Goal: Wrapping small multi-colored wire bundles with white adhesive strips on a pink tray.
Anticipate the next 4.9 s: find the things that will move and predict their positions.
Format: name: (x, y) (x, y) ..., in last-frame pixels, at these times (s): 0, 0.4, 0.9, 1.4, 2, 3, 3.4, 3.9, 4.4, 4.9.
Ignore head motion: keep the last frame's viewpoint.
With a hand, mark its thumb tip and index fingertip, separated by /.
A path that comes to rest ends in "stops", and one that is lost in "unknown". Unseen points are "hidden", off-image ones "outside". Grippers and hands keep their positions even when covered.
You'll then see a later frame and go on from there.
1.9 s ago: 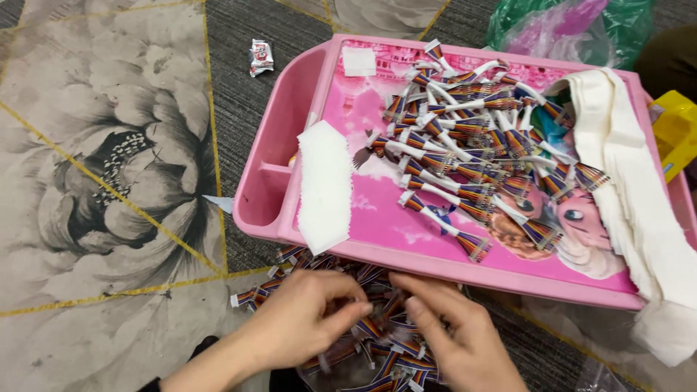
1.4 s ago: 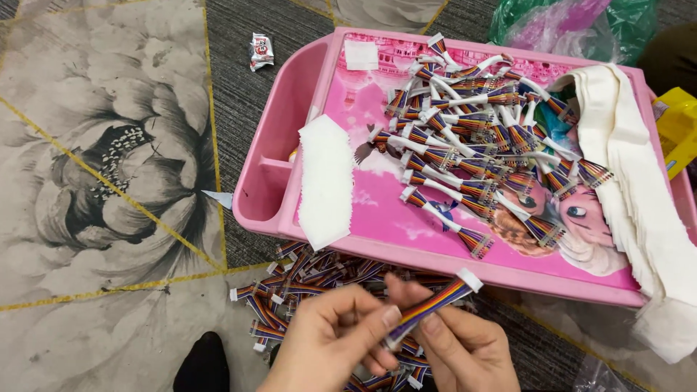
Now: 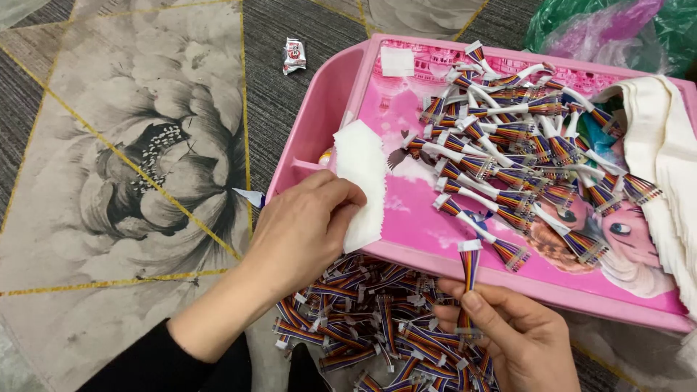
multi-colored wire bundle: (468, 285) (463, 280) (462, 282) (464, 281) (470, 298) (435, 298) (418, 342) (434, 368) (459, 382) (436, 371)
white adhesive strip: hidden hidden hidden hidden (429, 311) (427, 313) (425, 330) (430, 364) (458, 381) (464, 333)
left hand: (349, 210)/(354, 207) (348, 211)/(354, 209) (359, 223)/(351, 224) (363, 220)/(355, 214) (422, 315)/(415, 290) (439, 315)/(422, 318) outside/(425, 386) (409, 380)/(391, 381) (414, 384)/(427, 383) (411, 360)/(403, 359)
right hand: (476, 304)/(459, 291) (470, 299)/(455, 286) (467, 300)/(450, 286) (468, 298)/(453, 287) (482, 319)/(464, 306) (454, 340)/(445, 319) (453, 370)/(456, 362) (441, 390)/(448, 384) (463, 381)/(461, 377) (445, 374)/(438, 371)

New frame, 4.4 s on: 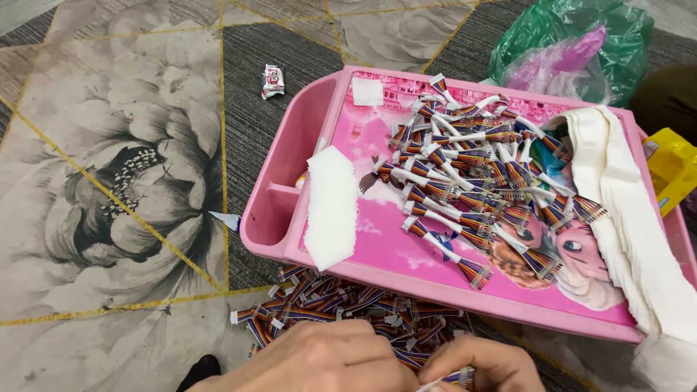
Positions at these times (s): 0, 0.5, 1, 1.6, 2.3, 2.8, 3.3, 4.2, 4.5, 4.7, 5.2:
multi-colored wire bundle: (429, 387) (408, 377) (440, 282) (430, 232) stops
multi-colored wire bundle: hidden hidden hidden hidden (395, 361) (414, 335) (407, 340) (461, 301) stops
white adhesive strip: (428, 385) (431, 338) (435, 282) (430, 232) stops
left hand: (384, 387)/(397, 386) (383, 365)/(376, 365) (412, 285)/(411, 270) (355, 370)/(365, 356) (388, 330)/(395, 319) (385, 329)/(393, 284) (388, 316)/(403, 280) (327, 227)/(333, 222) (330, 225)/(336, 223) (331, 224)/(338, 221) (338, 230)/(334, 224)
right hand: (435, 387)/(433, 384) (418, 381)/(411, 377) (492, 346)/(511, 294) (494, 336)/(495, 307) (408, 369)/(393, 373) (426, 353)/(421, 345) (418, 368)/(407, 367) (466, 320)/(448, 300) stops

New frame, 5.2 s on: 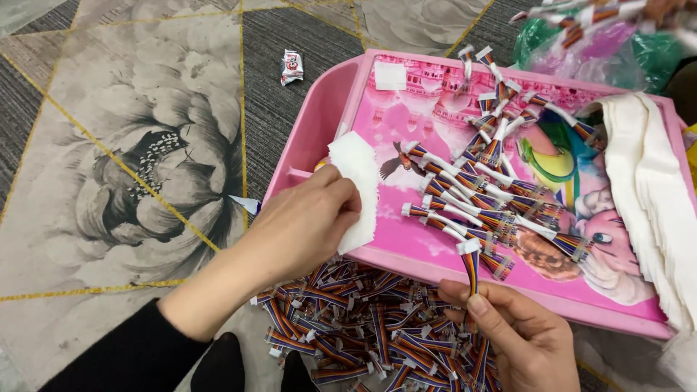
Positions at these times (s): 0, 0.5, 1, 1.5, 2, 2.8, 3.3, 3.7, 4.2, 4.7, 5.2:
multi-colored wire bundle: (474, 287) (455, 302) (438, 313) (425, 315) (415, 303) (425, 358) (413, 348) (431, 341) (425, 243) hidden hidden
multi-colored wire bundle: hidden hidden hidden hidden hidden hidden hidden hidden hidden (391, 333) (415, 334)
white adhesive strip: hidden (401, 345) (406, 346) (419, 330) (406, 316) (418, 360) (411, 347) (431, 341) (425, 242) hidden hidden
left hand: (351, 217)/(347, 211) (394, 341)/(380, 326) (399, 331)/(388, 328) (427, 329)/(411, 324) (423, 319)/(407, 309) (403, 374)/(382, 369) (397, 347)/(396, 337) (405, 341)/(408, 325) (366, 340)/(365, 329) (367, 315)/(384, 290) (398, 311)/(413, 290)
right hand: (479, 305)/(461, 288) (463, 326)/(440, 311) (449, 343)/(432, 325) (439, 346)/(431, 319) (438, 344)/(435, 324) (430, 372)/(425, 363) (429, 360)/(419, 343) (446, 343)/(429, 332) (540, 300)/(541, 273) (395, 350)/(370, 343) (417, 344)/(397, 359)

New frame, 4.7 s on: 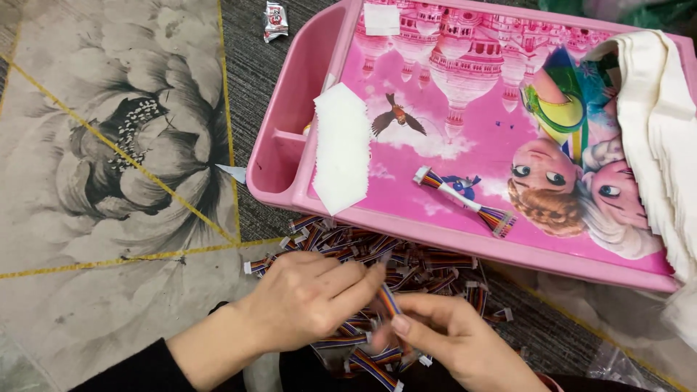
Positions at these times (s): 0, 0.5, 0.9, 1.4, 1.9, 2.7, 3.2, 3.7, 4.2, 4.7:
multi-colored wire bundle: (392, 307) (418, 309) (422, 331) (476, 260) (477, 259) (465, 274) (440, 280) (427, 281) (415, 317) (431, 329)
white adhesive strip: hidden hidden hidden hidden hidden (414, 298) (425, 306) (413, 293) (410, 296) (426, 330)
left hand: (365, 291)/(382, 264) (398, 287)/(414, 263) (416, 346)/(422, 341) (324, 185)/(332, 178) (341, 176)/(343, 176) (403, 299)/(393, 273) (434, 316)/(417, 314) (428, 305)/(411, 309) (396, 338)/(404, 333) (406, 349)/(417, 342)
right hand: (397, 324)/(371, 318) (420, 317)/(399, 333) (434, 362)/(409, 369) (482, 275)/(462, 258) (483, 272)/(463, 259) (472, 293)/(448, 287) (445, 318)/(434, 291) (456, 323)/(440, 286) (432, 335)/(438, 322) (441, 339)/(429, 324)

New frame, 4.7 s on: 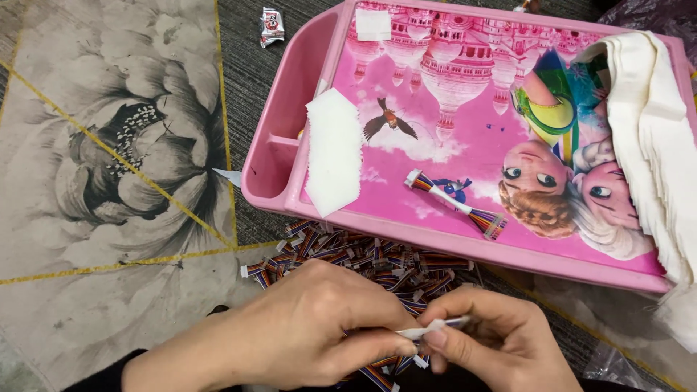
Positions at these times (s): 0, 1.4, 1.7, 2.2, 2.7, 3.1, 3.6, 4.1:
multi-colored wire bundle: (425, 330) (436, 182) stops
multi-colored wire bundle: hidden hidden hidden (419, 273) (428, 283) (431, 315) (486, 254) (483, 254)
white adhesive strip: (419, 331) (428, 178) (434, 184) stops
left hand: (397, 351)/(409, 344) (437, 193)/(453, 165) (378, 319)/(375, 314) (416, 285)/(419, 230) (417, 281)/(429, 196) (425, 322)/(436, 313) (330, 166)/(334, 166) (325, 163)/(333, 162)
right hand: (436, 339)/(424, 325) (538, 267)/(543, 226) (529, 274)/(532, 235) (446, 298)/(441, 251) (442, 309)/(413, 316) (443, 333)/(416, 324) (495, 272)/(475, 250) (492, 270)/(474, 252)

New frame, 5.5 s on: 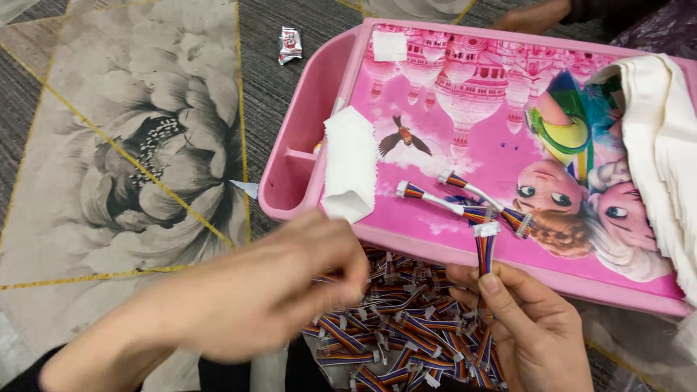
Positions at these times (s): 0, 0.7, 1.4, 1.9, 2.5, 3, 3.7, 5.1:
multi-colored wire bundle: (486, 271) (487, 274) (486, 273) (481, 275) (473, 290) (442, 295) (415, 328) (424, 339)
white adhesive strip: (346, 205) (354, 211) (359, 212) (391, 266) (443, 311) (427, 308) (427, 309) (424, 337)
left hand: (350, 293)/(343, 296) (342, 194)/(339, 185) (346, 214)/(338, 214) (366, 277)/(370, 200) (424, 313)/(424, 316) (445, 314)/(428, 316) (419, 364)/(425, 349) (410, 341)/(394, 336)
right hand: (494, 286)/(476, 265) (493, 287)/(475, 266) (492, 288)/(477, 266) (488, 291)/(468, 269) (484, 311)/(466, 289) (458, 337)/(444, 313) (444, 355)/(450, 345) (438, 350)/(432, 332)

